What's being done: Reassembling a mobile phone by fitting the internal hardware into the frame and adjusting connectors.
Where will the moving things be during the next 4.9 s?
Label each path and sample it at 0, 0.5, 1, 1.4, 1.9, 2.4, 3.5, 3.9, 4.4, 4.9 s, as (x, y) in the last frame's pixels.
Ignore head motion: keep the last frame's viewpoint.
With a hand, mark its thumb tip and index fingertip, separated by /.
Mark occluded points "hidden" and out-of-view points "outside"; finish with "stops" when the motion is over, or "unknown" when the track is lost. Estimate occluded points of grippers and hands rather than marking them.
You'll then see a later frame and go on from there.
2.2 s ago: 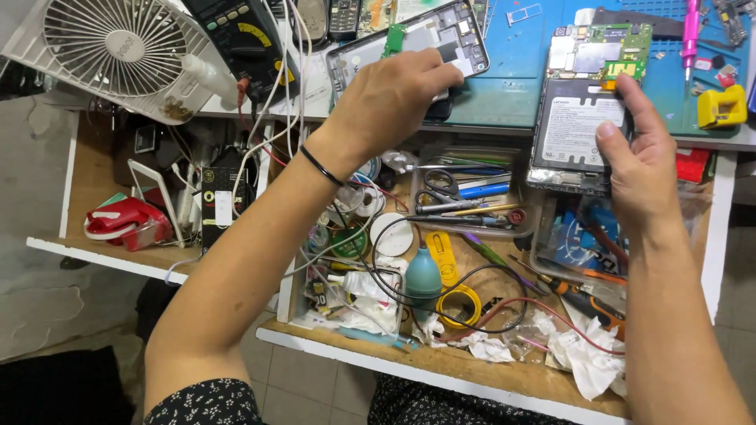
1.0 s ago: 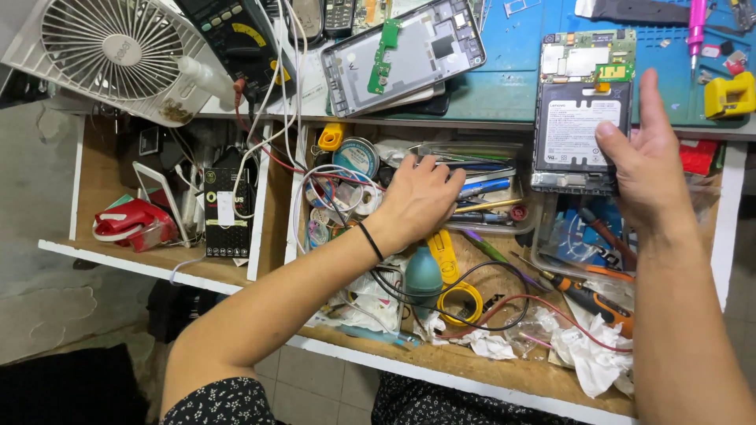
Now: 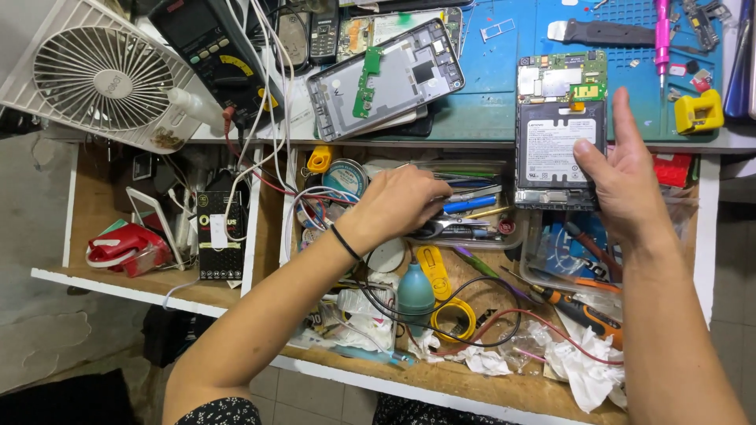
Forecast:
black multimeter probe with cable: hidden hidden hidden hidden (452, 210) (460, 248) (472, 338) stops
black-handled scissors: (432, 228) (449, 209) (460, 197) (451, 183) (440, 182) stops
left hand: (439, 205)/(445, 193) (437, 230)/(455, 202) (445, 229)/(439, 229) (441, 232)/(428, 230) (410, 196)/(415, 194) (417, 254)/(418, 246) (242, 84)/(224, 86) (442, 220)/(439, 225) (459, 232)/(449, 221) (470, 232)/(465, 215)

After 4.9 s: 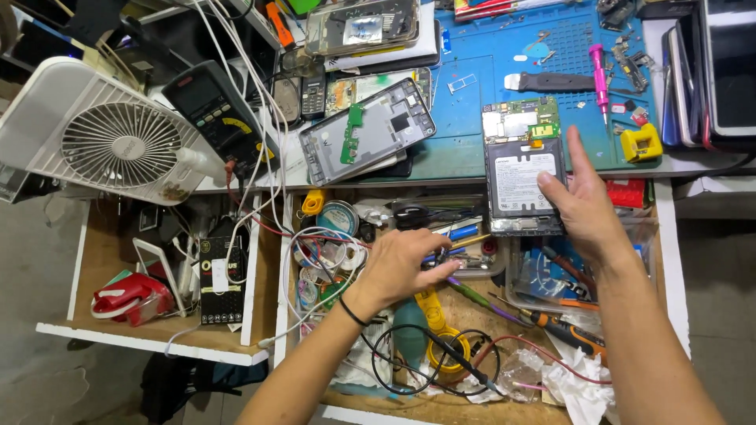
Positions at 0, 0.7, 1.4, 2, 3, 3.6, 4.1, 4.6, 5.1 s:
opened phone body with battery and circuit board: (523, 166) (520, 171) (524, 169) (526, 168) (497, 179) stops
black precision screwdriver: (446, 257) (402, 229) hidden hidden (330, 214) (365, 77) (477, 68) (512, 95) (518, 89)
left hand: (453, 261)/(448, 245) (393, 232)/(412, 223) (420, 270)/(439, 241) (403, 277)/(433, 262) (365, 225)/(381, 195) (367, 149)/(381, 128) (476, 114)/(416, 62) (500, 127)/(482, 85) (504, 124)/(491, 87)
right hand: (539, 177)/(575, 128) (547, 177)/(561, 132) (539, 181)/(534, 149) (538, 181)/(529, 153) (512, 192)/(497, 171) (512, 202)/(501, 174) stops

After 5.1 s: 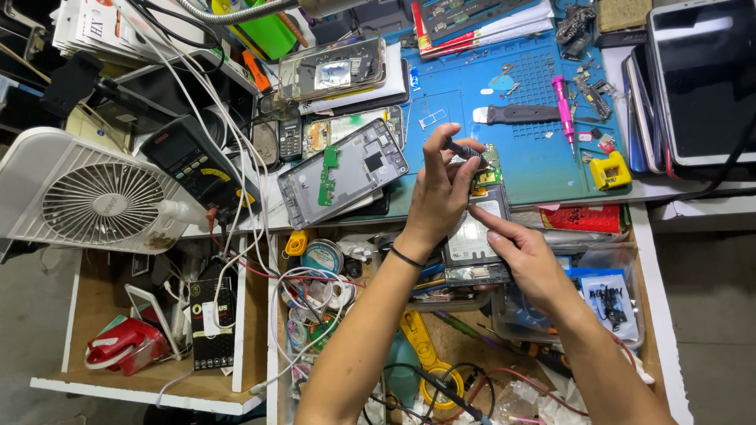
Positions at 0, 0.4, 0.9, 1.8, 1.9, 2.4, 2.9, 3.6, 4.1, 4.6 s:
black precision screwdriver: (464, 151) (496, 151) hidden hidden hidden hidden hidden hidden hidden (495, 136)
left hand: (474, 160)/(457, 126) (496, 164)/(515, 118) (522, 143)/(512, 117) (530, 133)/(506, 122) (531, 133)/(513, 120) (544, 147)/(510, 131) (535, 148)/(514, 123) (523, 147)/(515, 124) (523, 143)/(515, 123) (500, 145)/(501, 126)
right hand: (491, 233)/(476, 207) (492, 233)/(479, 208) (492, 231)/(482, 209) (489, 232)/(503, 182) (489, 232)/(502, 185) (487, 233)/(482, 200) stops

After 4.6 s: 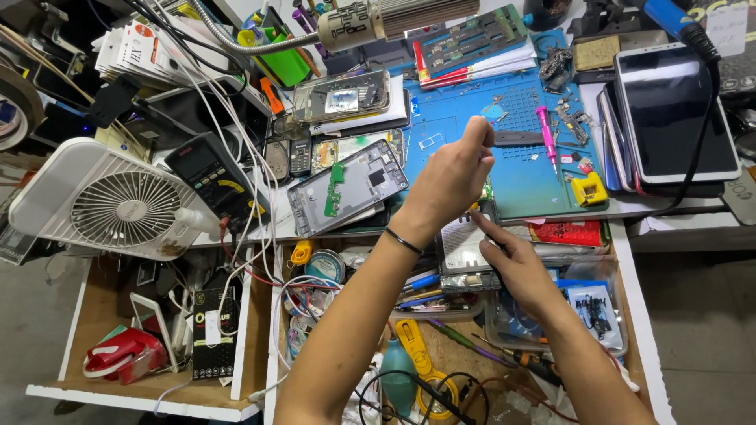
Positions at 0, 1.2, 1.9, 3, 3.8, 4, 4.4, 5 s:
black precision screwdriver: (484, 153) (419, 169) (472, 165) hidden hidden hidden (471, 162) hidden
left hand: (489, 162)/(489, 145) (431, 168)/(422, 159) (480, 172)/(474, 164) (494, 164)/(489, 154) (491, 167)/(481, 162) (494, 165)/(488, 159) (484, 162)/(473, 158) (488, 171)/(488, 160)
right hand: (481, 243)/(474, 213) (470, 242)/(468, 252) stops

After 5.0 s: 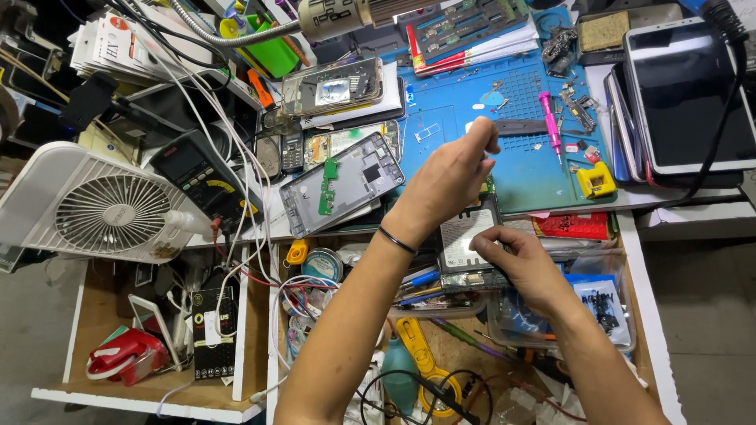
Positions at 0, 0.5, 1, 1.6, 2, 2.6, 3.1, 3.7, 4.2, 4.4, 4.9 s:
black precision screwdriver: hidden hidden hidden hidden hidden hidden hidden hidden (473, 147) (467, 163) (478, 202)
left hand: (491, 166)/(491, 154) (511, 149)/(488, 141) (508, 142)/(485, 139) (524, 152)/(493, 143) (521, 153)/(488, 139) (511, 155)/(490, 138) (508, 159)/(489, 138) (507, 160)/(494, 136) (482, 154)/(480, 134) (484, 165)/(475, 142) (494, 199)/(484, 172)
right hand: (473, 240)/(470, 247) (486, 229)/(481, 235) (491, 228)/(482, 244) (486, 231)/(481, 235) (486, 229)/(480, 233) (485, 229)/(480, 234) (487, 230)/(481, 237) (487, 231)/(481, 237) (488, 231)/(482, 237) (495, 227)/(486, 237) (502, 222)/(488, 234)

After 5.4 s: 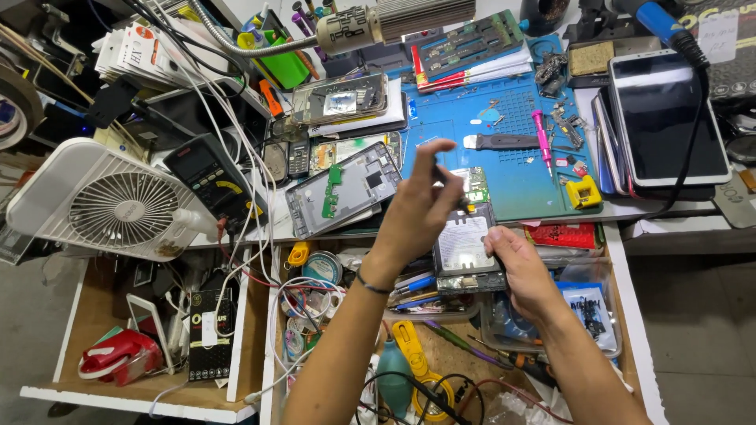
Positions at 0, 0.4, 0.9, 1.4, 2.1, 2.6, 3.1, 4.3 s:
opened phone body with battery and circuit board: (467, 229) (465, 231) (461, 233) (457, 239) (463, 235) (466, 238) (483, 241) (482, 246)
black precision screwdriver: (446, 183) (402, 259) (422, 267) (420, 272) (426, 268) (430, 269) (442, 268) (440, 270)
left hand: (463, 188)/(454, 158) (418, 249)/(423, 258) (441, 260)/(442, 267) (438, 265)/(431, 279) (445, 266)/(444, 275) (448, 268)/(449, 275) (460, 269)/(463, 270) (458, 269)/(460, 271)
right hand: (494, 226)/(490, 249) (496, 227)/(496, 252) (493, 233)/(496, 258) (509, 177)/(512, 204) (472, 144)/(485, 150) (490, 136)/(501, 155) (452, 162)/(468, 168) (443, 201)/(440, 195)

